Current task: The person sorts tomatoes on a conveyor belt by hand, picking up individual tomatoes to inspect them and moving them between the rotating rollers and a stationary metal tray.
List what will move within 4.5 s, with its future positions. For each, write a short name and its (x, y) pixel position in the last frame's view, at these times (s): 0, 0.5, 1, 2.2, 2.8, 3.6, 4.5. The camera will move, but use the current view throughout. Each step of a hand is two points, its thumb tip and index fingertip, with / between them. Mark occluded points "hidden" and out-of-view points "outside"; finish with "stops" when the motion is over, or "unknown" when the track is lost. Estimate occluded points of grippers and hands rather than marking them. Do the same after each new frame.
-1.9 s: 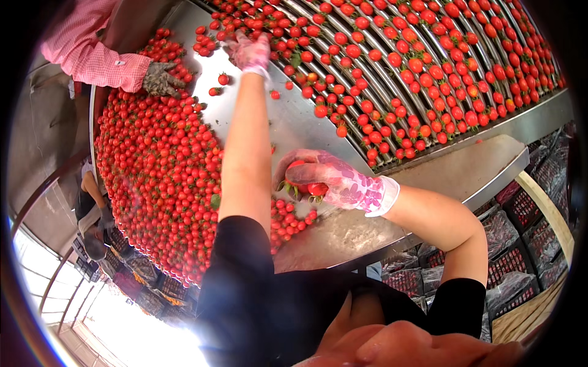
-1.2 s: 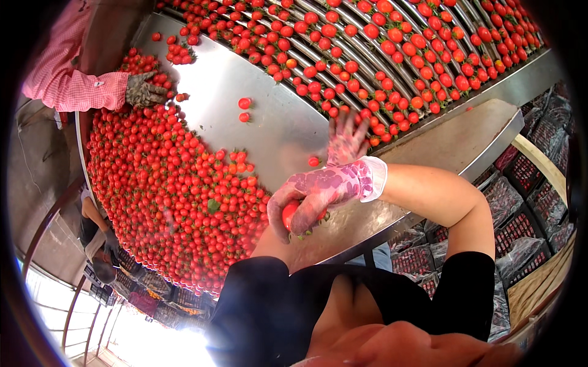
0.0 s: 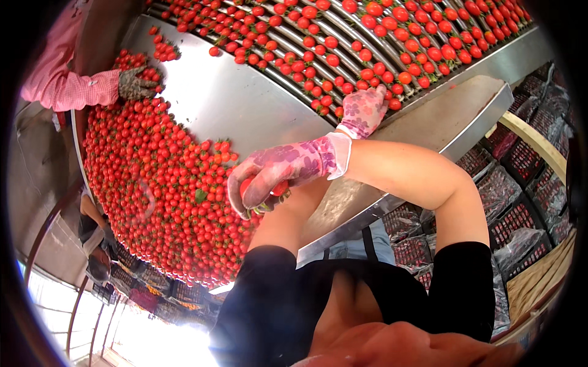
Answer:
handful of red tomatoes: (265, 190) (264, 192) (264, 194) (264, 117) (324, 185) hidden hidden
left hand: (387, 106)/(381, 93) (260, 70)/(274, 78) (303, 58)/(290, 53) (257, 119)/(242, 98) (334, 217)/(293, 171) (292, 202)/(276, 185) (249, 114)/(230, 110)
right hand: (262, 207)/(255, 215) (256, 207)/(252, 216) (253, 209)/(249, 217) (273, 94)/(249, 101) (320, 159)/(289, 147) (469, 145)/(478, 136) (240, 12)/(237, 10)

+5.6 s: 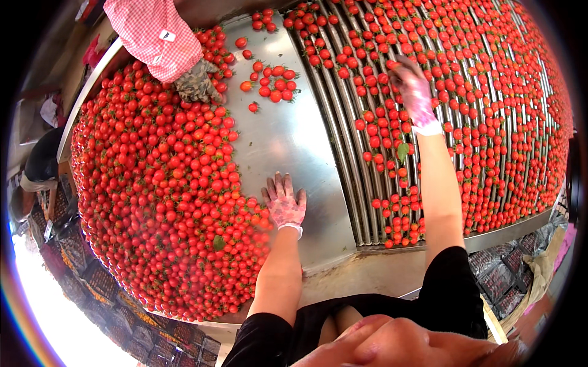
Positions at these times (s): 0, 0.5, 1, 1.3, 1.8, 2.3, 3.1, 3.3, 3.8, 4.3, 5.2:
handful of red and orange tomatoes: hidden hidden hidden hidden hidden hidden hidden (361, 230) (336, 262) (349, 233) (350, 233)
left hand: (301, 191)/(286, 176) (304, 191)/(288, 175) (306, 189)/(291, 173) (302, 188)/(287, 171) (277, 204)/(263, 184) (247, 198)/(219, 190) (401, 168)/(395, 156) (348, 199)/(342, 180) (346, 140)/(338, 127) (343, 196)/(339, 182) (344, 183)/(338, 171)
right hand: (399, 67)/(397, 59) (323, 47)/(313, 39) (383, 141)/(372, 128) (344, 241)/(343, 228) (325, 262)/(322, 258) (318, 268)/(308, 261) (373, 241)/(378, 229) (372, 218)/(365, 203) (334, 249)/(324, 249) (362, 222)/(346, 213) (363, 222)/(348, 214)

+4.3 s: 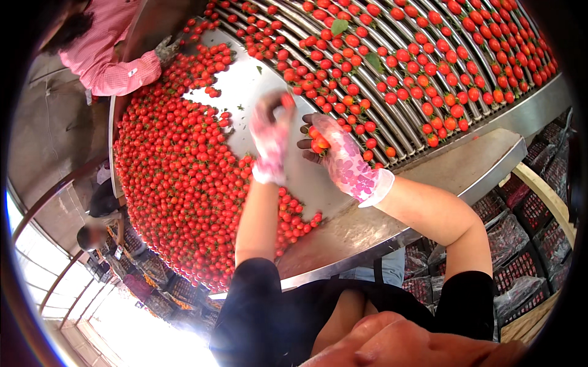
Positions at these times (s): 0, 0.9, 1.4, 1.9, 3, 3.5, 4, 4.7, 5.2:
handful of red and orange tomatoes: (318, 141) (322, 142) (308, 160) (293, 178) (487, 231) hidden hidden hidden hidden
left hand: (293, 104)/(283, 93) (290, 92)/(286, 86) (269, 99)/(260, 86) (340, 91)/(309, 71) (316, 172)/(292, 155) (316, 174)/(295, 157) (324, 172)/(309, 158) (325, 172)/(314, 162) (224, 193)/(211, 198)
right hand: (320, 120)/(308, 121) (325, 120)/(310, 121) (311, 131)/(291, 137) (288, 153)/(267, 163) (504, 217)/(492, 212) (448, 182)/(451, 172) (436, 166)/(439, 160) (442, 166)/(443, 159) (447, 164)/(446, 159)

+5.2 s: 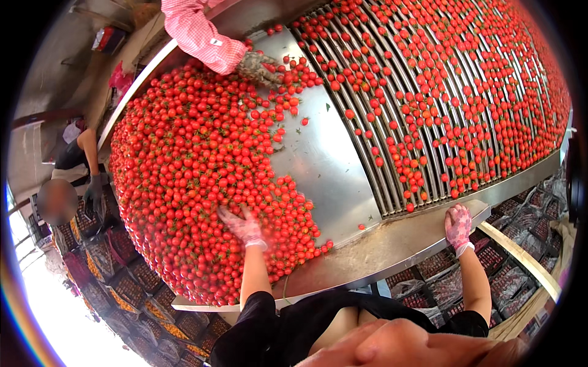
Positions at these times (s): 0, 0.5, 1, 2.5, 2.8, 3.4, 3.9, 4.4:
left hand: (244, 204)/(222, 206) (285, 138)/(258, 132) (377, 201)/(376, 175) (295, 163)/(285, 149) stops
right hand: (450, 215)/(451, 211) (447, 220)/(448, 214) (446, 221)/(446, 218) (374, 67)/(375, 50) (389, 61)/(392, 55) (368, 57)/(366, 48) (357, 126)/(342, 114) (380, 196)/(370, 188)

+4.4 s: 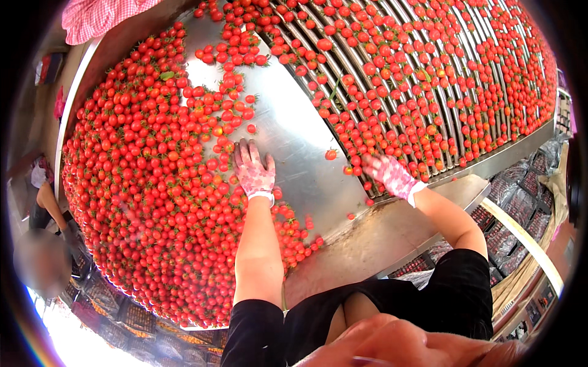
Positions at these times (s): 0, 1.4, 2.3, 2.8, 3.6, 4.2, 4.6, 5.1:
small handful of tomatoes: hidden hidden hidden (381, 185) (370, 200) (373, 214) (390, 214) (375, 217)
left hand: (268, 155)/(252, 141) (268, 154)/(253, 139) (344, 128)/(346, 113) (375, 175)/(371, 148) (353, 167)/(353, 150) (383, 143)/(373, 116) (360, 208)/(366, 186) (266, 233)/(238, 224)
right hand: (379, 176)/(366, 169) (323, 74)/(318, 77) (348, 222)/(345, 210) (389, 170)/(368, 160) (384, 174)/(353, 178) (378, 201)/(356, 204) (392, 205)/(375, 209) (374, 209)/(362, 212)

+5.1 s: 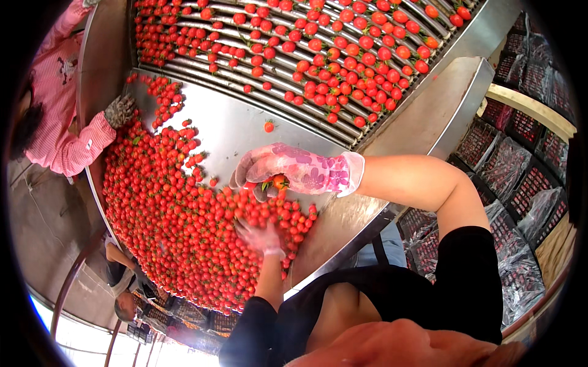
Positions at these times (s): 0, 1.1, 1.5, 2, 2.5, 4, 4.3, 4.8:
small handful of tomatoes: (269, 183) (269, 194) (265, 188) (269, 187) (266, 190) (251, 228) (258, 218) (255, 204)
left hand: (269, 217)/(239, 218) (259, 99)/(234, 92) (278, 73)/(258, 55) (278, 113)/(261, 93) (201, 69)/(174, 68) (229, 235)/(224, 212) (230, 221)/(233, 191) (228, 206)/(231, 183)
right hand: (254, 177)/(245, 185) (268, 203)/(258, 210) (265, 197)/(257, 206) (273, 199)/(257, 204) (275, 199)/(256, 205) (224, 71)/(216, 72) (236, 63)/(227, 60) (233, 178)/(222, 178)

